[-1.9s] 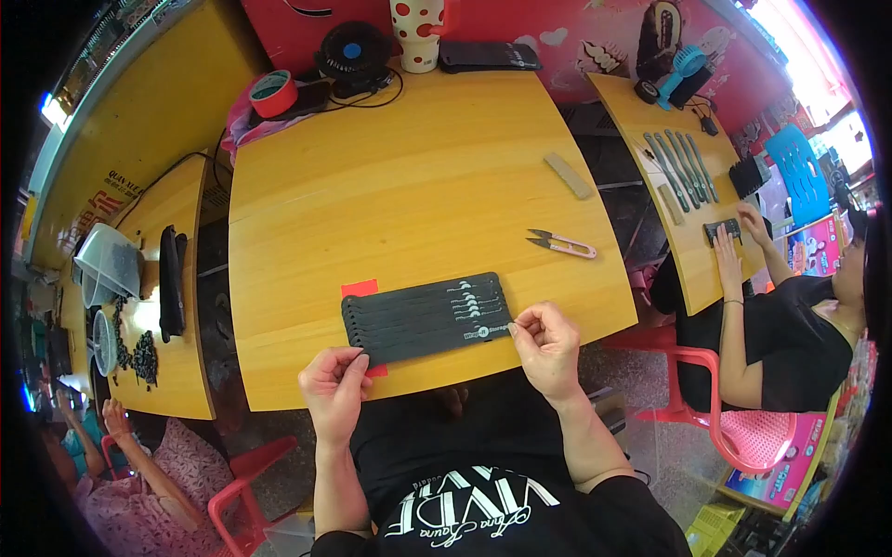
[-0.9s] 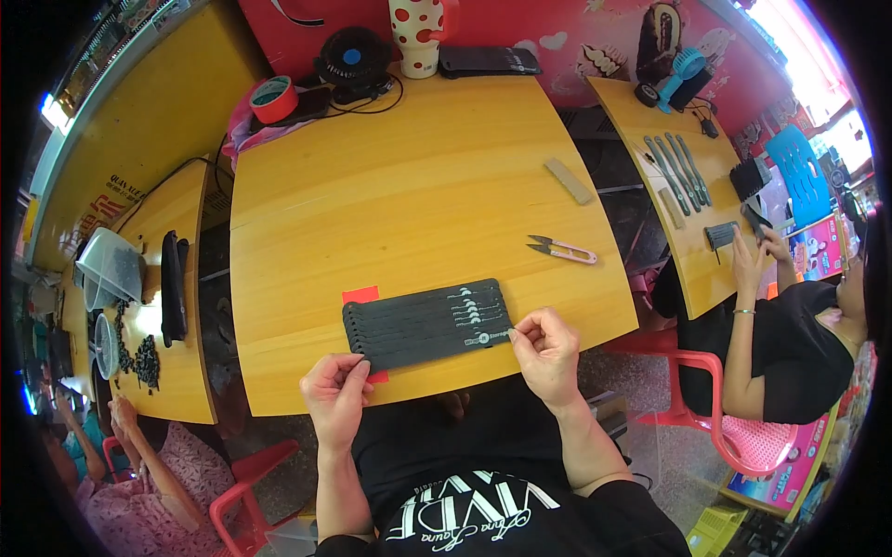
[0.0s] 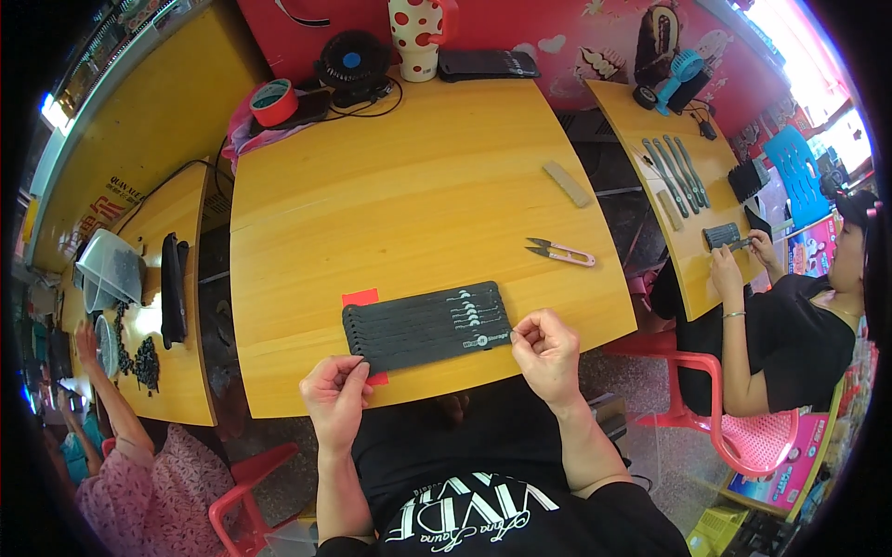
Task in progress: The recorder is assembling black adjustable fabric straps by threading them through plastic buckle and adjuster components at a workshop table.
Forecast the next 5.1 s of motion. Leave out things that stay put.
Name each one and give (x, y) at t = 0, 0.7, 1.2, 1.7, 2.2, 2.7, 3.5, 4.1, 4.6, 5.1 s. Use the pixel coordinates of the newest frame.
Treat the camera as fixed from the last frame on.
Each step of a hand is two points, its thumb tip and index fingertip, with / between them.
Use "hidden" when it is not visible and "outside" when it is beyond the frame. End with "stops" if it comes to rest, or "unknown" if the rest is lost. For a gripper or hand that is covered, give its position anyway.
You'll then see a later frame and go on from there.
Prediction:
left hand: (363, 366)/(364, 364) (372, 364)/(367, 359) (371, 362)/(361, 357) (372, 361)/(360, 356) (373, 362)/(362, 355) (373, 360)/(357, 353) (443, 317)/(412, 267) (420, 320)/(381, 266) (372, 467)/(381, 458) (413, 436)/(416, 409)
right hand: (516, 335)/(521, 335) (521, 332)/(528, 332) (523, 332)/(530, 330) (523, 331)/(532, 330) (524, 331)/(532, 330) (524, 332)/(531, 329) (457, 291)/(465, 266) (468, 277)/(480, 237) (538, 317)/(537, 309) (546, 268)/(540, 260)

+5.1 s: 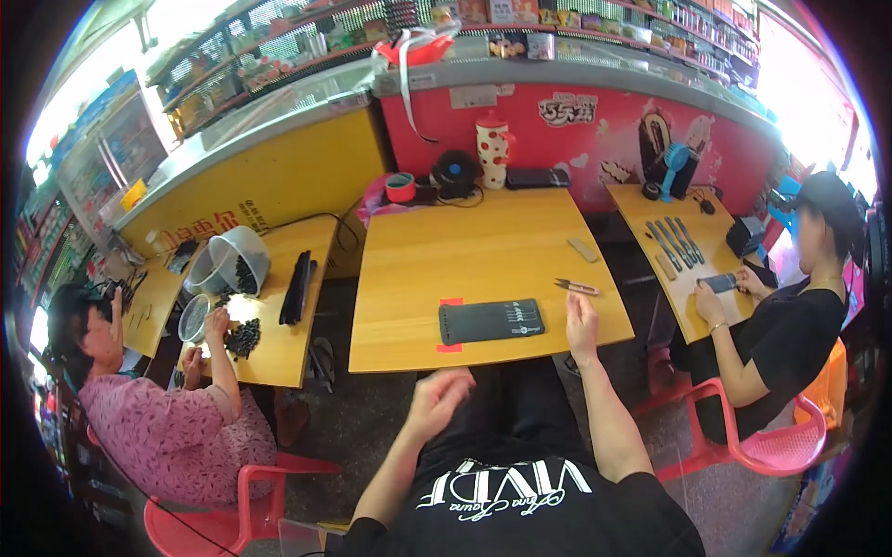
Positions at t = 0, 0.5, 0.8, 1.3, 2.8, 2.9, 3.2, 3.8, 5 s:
flat panel of black fabric straps: (492, 322) (492, 322) (497, 320) (491, 316) (493, 259) (490, 259) (483, 265) (493, 271) (496, 249)
left hand: (472, 390)/(477, 375) (496, 334)/(476, 293) (503, 344)/(484, 300) (503, 348)/(483, 305) (477, 254)/(458, 230) (486, 255)/(467, 230) (485, 272)/(470, 242) (449, 288)/(447, 244) (428, 261)/(430, 255)
right hand: (570, 297)/(568, 296) (565, 293)/(565, 283) (543, 313)/(549, 313) (531, 316)/(537, 315) (523, 220)/(530, 213) (518, 215)/(525, 206) (497, 243)/(502, 221) (520, 272)/(513, 247) (538, 283)/(532, 268)

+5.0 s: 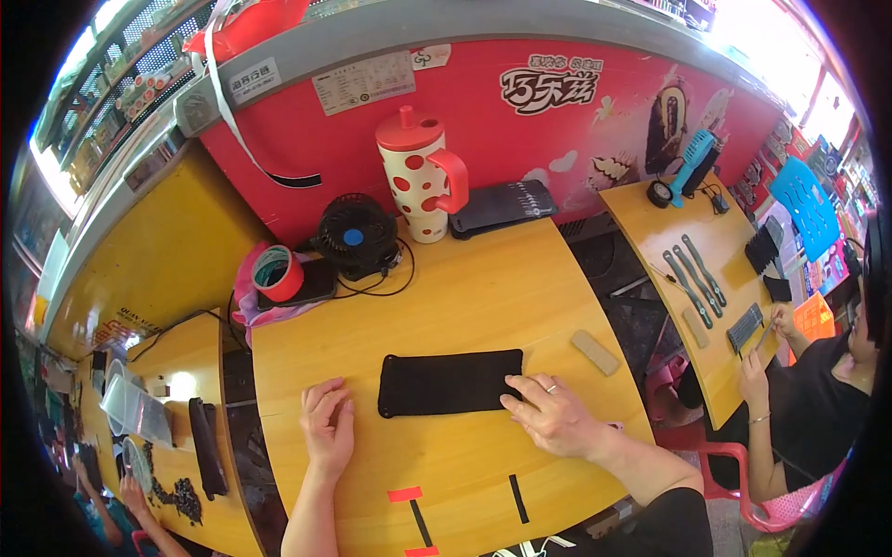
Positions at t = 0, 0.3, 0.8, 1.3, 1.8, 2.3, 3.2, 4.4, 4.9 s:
flat panel of black fabric straps: (450, 383) (454, 383) (451, 386) (450, 404) (448, 417) (450, 434) (547, 224) (501, 197) (503, 198)
left hand: (348, 406)/(348, 398) (346, 407)/(347, 397) (367, 410)/(358, 390) (394, 433)/(377, 402) (405, 437)/(388, 408) (387, 437)/(375, 432) (488, 248)/(495, 237) (465, 227)/(456, 226) (463, 233)/(455, 222)
right hand: (524, 418)/(513, 400) (532, 418)/(510, 402) (534, 419)/(511, 407) (522, 430)/(511, 413) (515, 426)/(509, 390) (523, 404)/(531, 365) (597, 219)/(595, 201) (541, 187)/(549, 176) (542, 193)/(553, 181)

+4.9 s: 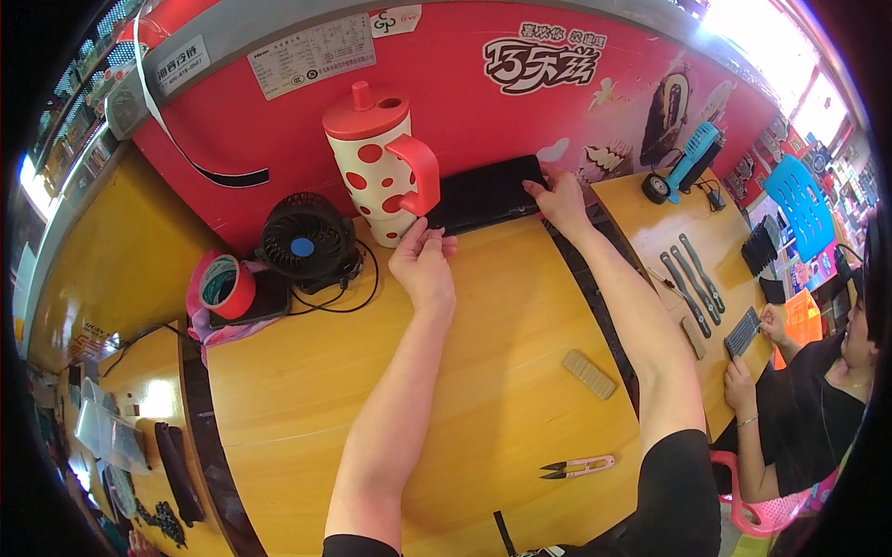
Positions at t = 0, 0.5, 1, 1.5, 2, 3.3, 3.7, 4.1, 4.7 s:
bundle of black straps: (177, 472) (177, 472) (177, 472) (177, 472) (177, 472) (185, 449) outside outside outside
left hand: (436, 233)/(427, 219) (432, 239)/(426, 220) (503, 249)/(482, 208) (499, 253)/(465, 216) (509, 252)/(473, 211) (209, 462)/(179, 453) outside outside outside
right hand: (527, 185)/(539, 172) (521, 186)/(536, 167) (520, 189)/(535, 176) (506, 193)/(509, 167) (538, 194)/(531, 163) (494, 407)/(485, 384) outside/(348, 542) outside outside

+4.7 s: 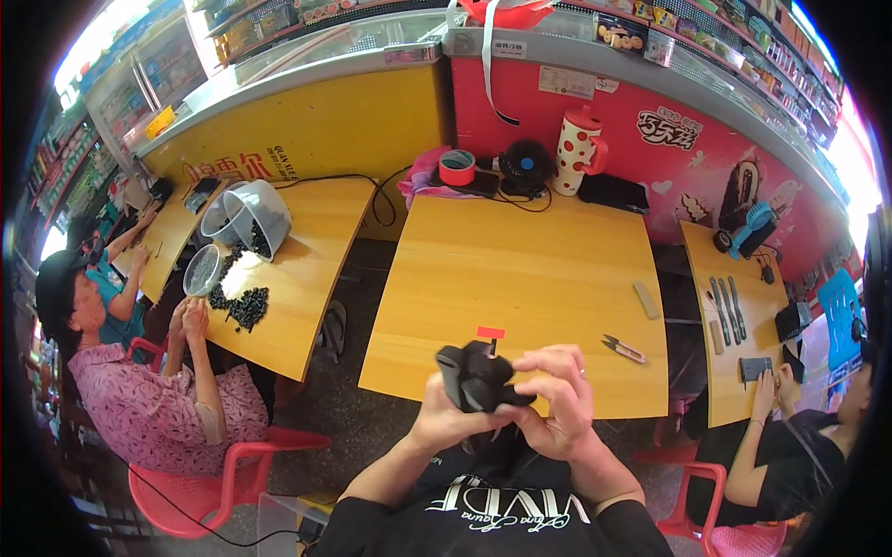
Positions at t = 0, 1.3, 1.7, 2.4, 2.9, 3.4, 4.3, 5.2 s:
bundle of black straps: (478, 380) (307, 260) stops
single black fabric strap: hidden (573, 395) (554, 327) (530, 306) (529, 344) (542, 447) (548, 450) (544, 442)
left hand: (510, 416)/(492, 364) (335, 261)/(316, 230) (458, 283)/(460, 263) (477, 296)/(485, 300) (480, 344)/(488, 331) (526, 469)/(540, 477) (530, 451)/(524, 442) (547, 417)/(558, 447)
right hand: (501, 398)/(524, 386) (614, 343)/(613, 335) (625, 332)/(627, 329) (584, 304)/(582, 303) (575, 359)/(582, 338) (575, 407)/(577, 417) (552, 455)/(567, 446) (568, 415)/(567, 416)

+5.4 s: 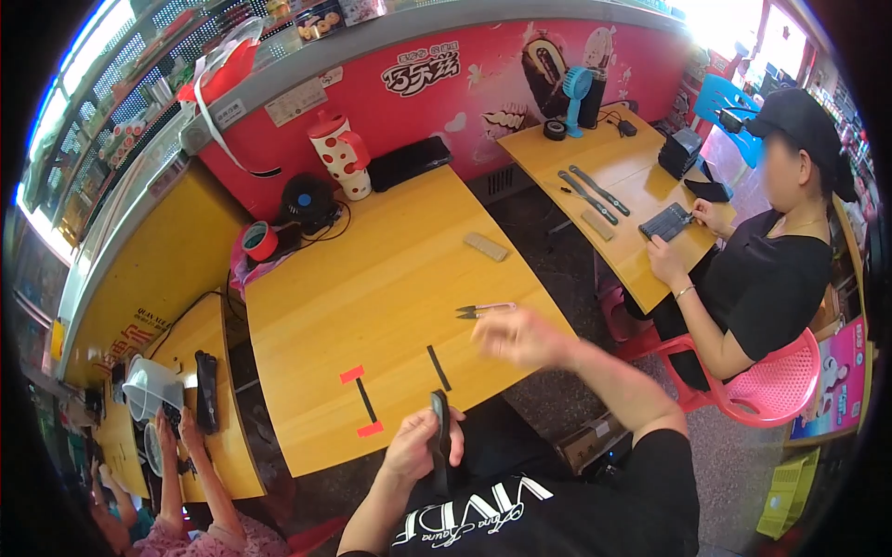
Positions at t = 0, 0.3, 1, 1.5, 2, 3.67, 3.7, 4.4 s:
single black fabric strap: (440, 439) (426, 419) (422, 422) (421, 456) (424, 464) (415, 469) (415, 468) (422, 465)
small thin pick tool: (564, 189) (561, 189) (498, 246) (420, 418) (423, 427) (419, 436) stops
left hand: (432, 412)/(464, 419) (408, 389)/(434, 381) (396, 392)/(418, 379) (400, 418)/(421, 410) (404, 426)/(427, 416) (405, 439)/(417, 428) (405, 439)/(418, 428) (416, 440)/(426, 428)
right hand: (483, 345)/(484, 341) (570, 197)/(569, 190) (506, 247)/(503, 254) (437, 420)/(431, 420) (453, 434)/(441, 427) (437, 434)/(440, 433) stops

